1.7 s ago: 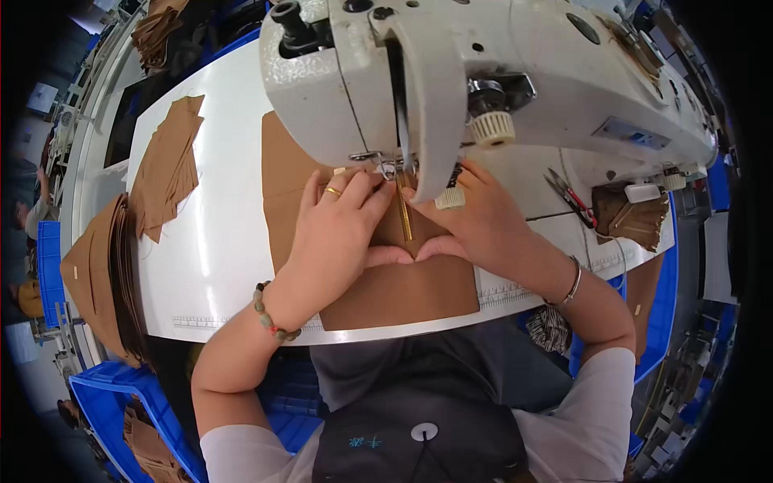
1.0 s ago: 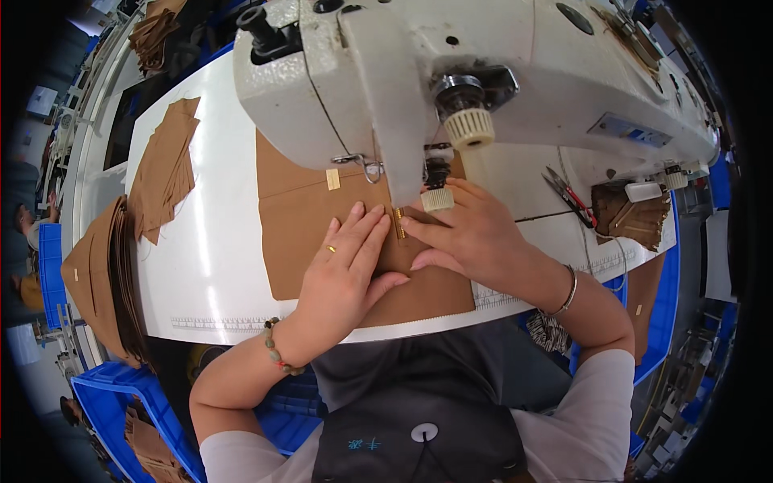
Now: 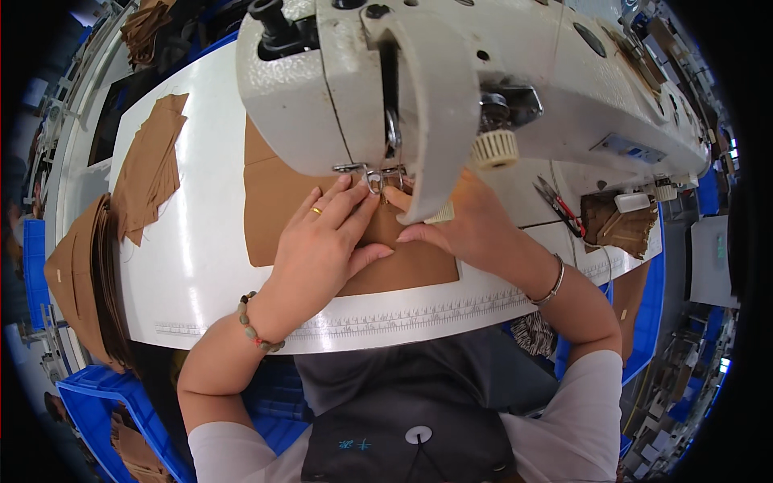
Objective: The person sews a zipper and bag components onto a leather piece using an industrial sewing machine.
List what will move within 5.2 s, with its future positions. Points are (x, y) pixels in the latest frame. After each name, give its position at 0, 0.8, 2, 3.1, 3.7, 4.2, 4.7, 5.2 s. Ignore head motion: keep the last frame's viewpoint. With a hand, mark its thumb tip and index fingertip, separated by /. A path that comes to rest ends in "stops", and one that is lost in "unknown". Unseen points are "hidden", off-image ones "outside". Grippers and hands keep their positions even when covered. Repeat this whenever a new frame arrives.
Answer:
brown leather panel with gold zipper: (316, 179) (293, 174) (291, 168) (316, 144) (323, 138) (324, 136) (318, 159) (460, 196)
left hand: (382, 253)/(370, 199) (385, 247)/(370, 194) (383, 237)/(370, 190) (393, 233)/(376, 189) (394, 232)/(381, 187) (394, 230)/(380, 188) (445, 228)/(436, 188) (359, 238)/(376, 227)
right hand: (406, 245)/(405, 204) (403, 241)/(408, 208) (403, 229)/(409, 196) unknown

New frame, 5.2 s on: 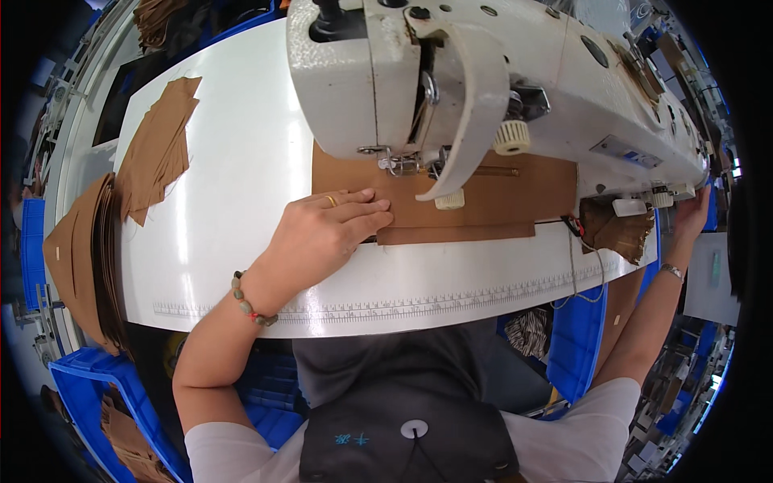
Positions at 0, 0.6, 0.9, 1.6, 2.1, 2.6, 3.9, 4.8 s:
brown leather panel with gold zipper: (465, 191) (476, 194) (463, 193) (484, 188) (486, 202) (431, 194) (416, 178) (406, 191)
left hand: (365, 226)/(382, 216) (357, 225)/(382, 218) (355, 223)/(381, 217) (422, 201)/(436, 176) (394, 229)/(424, 196) (349, 225)/(377, 195) (347, 214)/(374, 197) (389, 232)/(383, 181)
right hand: (705, 183)/(696, 168) (693, 188)/(687, 180) (703, 174)/(692, 162) (555, 278)/(549, 267) (474, 222)/(478, 206) (423, 233)/(426, 210) (430, 221)/(416, 194) (425, 257)/(414, 180)

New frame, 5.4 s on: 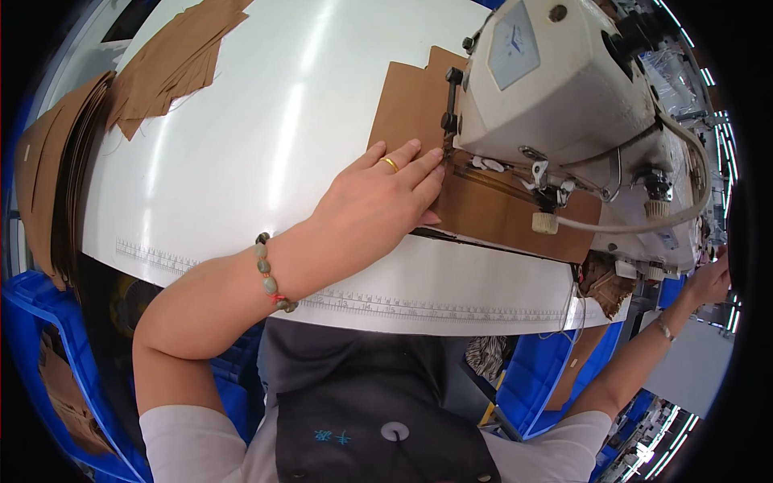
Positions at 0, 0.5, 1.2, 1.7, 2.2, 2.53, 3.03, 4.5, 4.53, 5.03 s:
brown leather panel with gold zipper: (465, 187) (465, 181) (469, 172) (466, 179) (474, 194) (470, 194) (517, 197) (510, 202) (510, 202) (503, 200)
sewing machine handwheel: (700, 248) (688, 257) (680, 259) (698, 246) (687, 259) (695, 263) (695, 263) (678, 264) stops
left hand: (426, 216)/(435, 169) (434, 214)/(438, 170) (441, 215)/(443, 166) (438, 216)/(442, 170) (424, 216)/(436, 174) (422, 214)/(436, 178) (418, 215)/(427, 177) (421, 198)/(431, 170) (421, 198)/(431, 171) (412, 196)/(420, 171)
right hand: (722, 250)/(718, 244) (688, 270)/(686, 262) (679, 266)/(679, 256) (705, 249)/(698, 244) (690, 262)/(685, 252) (694, 291)/(698, 277) (455, 211)/(459, 190) (676, 259)/(677, 256) (668, 259)/(673, 260) (678, 273)/(674, 260)

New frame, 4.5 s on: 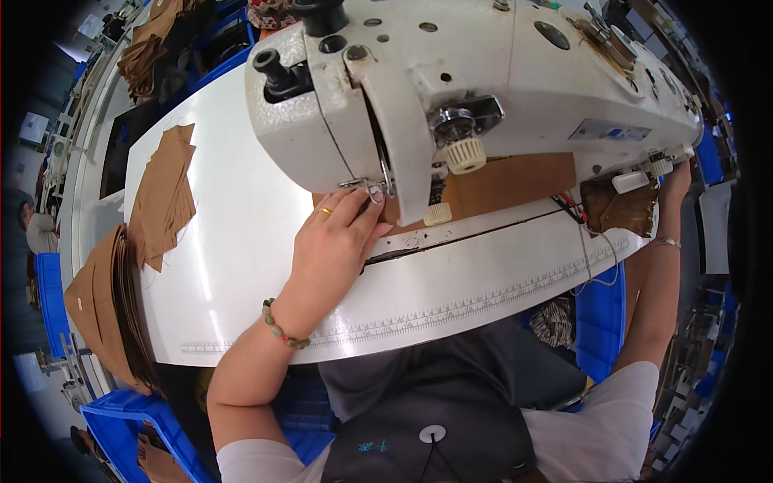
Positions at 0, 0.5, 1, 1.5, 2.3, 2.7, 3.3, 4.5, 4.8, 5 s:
brown leather panel with gold zipper: (465, 187) (460, 188) (464, 188) (462, 183) (450, 272) (441, 281) (444, 276) (443, 277) (444, 271) (440, 266)
sewing machine handwheel: (694, 135) (695, 135) (696, 130) (695, 135) (700, 132) (700, 132) (695, 118) (696, 134) (694, 137) (693, 139)
left hand: (383, 226)/(380, 200) (376, 227)/(372, 204) (371, 228)/(372, 204) (372, 222)/(369, 210) (410, 284)/(413, 261) (398, 273)/(398, 247) (411, 273)/(385, 209) (400, 274)/(383, 209) (398, 274)/(377, 213) (393, 276)/(376, 205)
right hand: (679, 137)/(686, 134) (696, 146)/(687, 134) (700, 131)/(691, 122) (691, 157)/(685, 149) (596, 229)/(601, 221) (414, 234)/(412, 203) (688, 82)/(688, 84) (703, 116)/(695, 112) unknown

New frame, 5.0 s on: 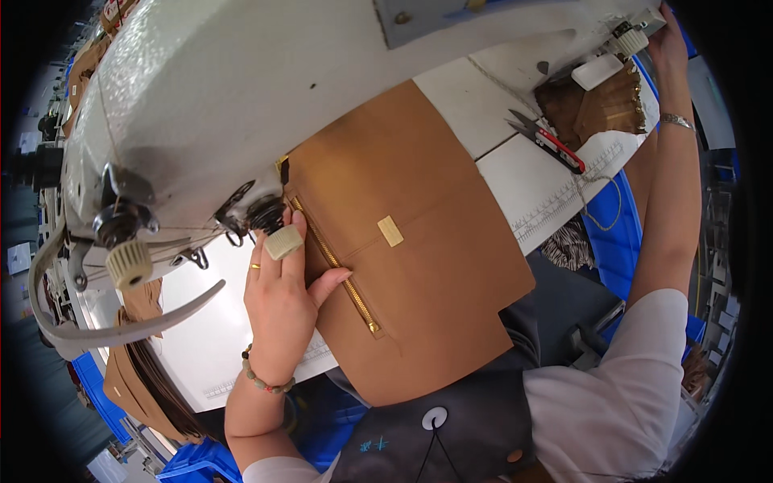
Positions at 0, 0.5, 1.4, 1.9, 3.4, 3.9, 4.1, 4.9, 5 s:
brown leather panel with gold zipper: (393, 248) (394, 248) (389, 266) (386, 264) (377, 257) (389, 246) (387, 249) (370, 244) (369, 246)
left hand: (347, 274)/(295, 213) (345, 276)/(295, 218) (310, 248)/(290, 215) (343, 267)/(302, 217) outside outside outside (364, 329)/(360, 328) (371, 330)/(370, 330)

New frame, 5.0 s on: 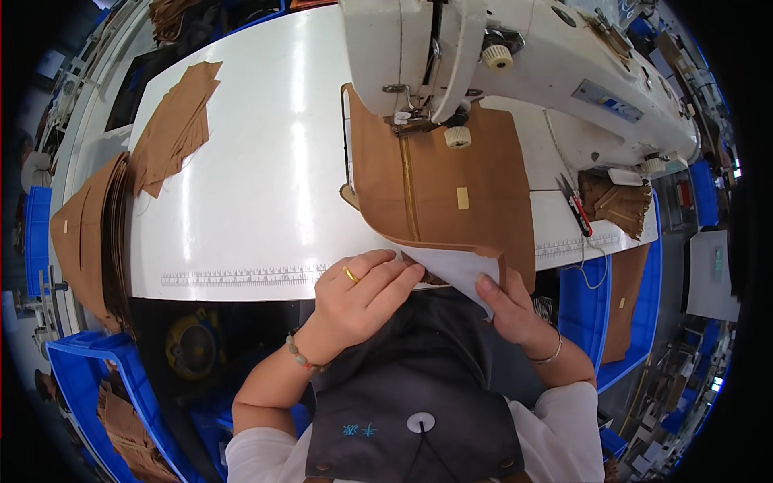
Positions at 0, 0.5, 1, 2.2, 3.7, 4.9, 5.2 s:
brown leather panel with gold zipper: (444, 203) (451, 216) (466, 207) (474, 202) (438, 215) (429, 184) (428, 180)
left hand: (403, 276)/(411, 270) (397, 293)/(404, 274) (414, 287)/(412, 272) (419, 285)/(413, 275) (405, 285)/(395, 215) (402, 225)/(394, 154) (399, 217)/(389, 153)
right hand: (479, 276)/(452, 274) (561, 208)/(545, 190) (488, 282)/(482, 258) (501, 127)/(495, 119) (423, 283)/(417, 216) (421, 219)/(424, 169) (419, 210)/(421, 166)

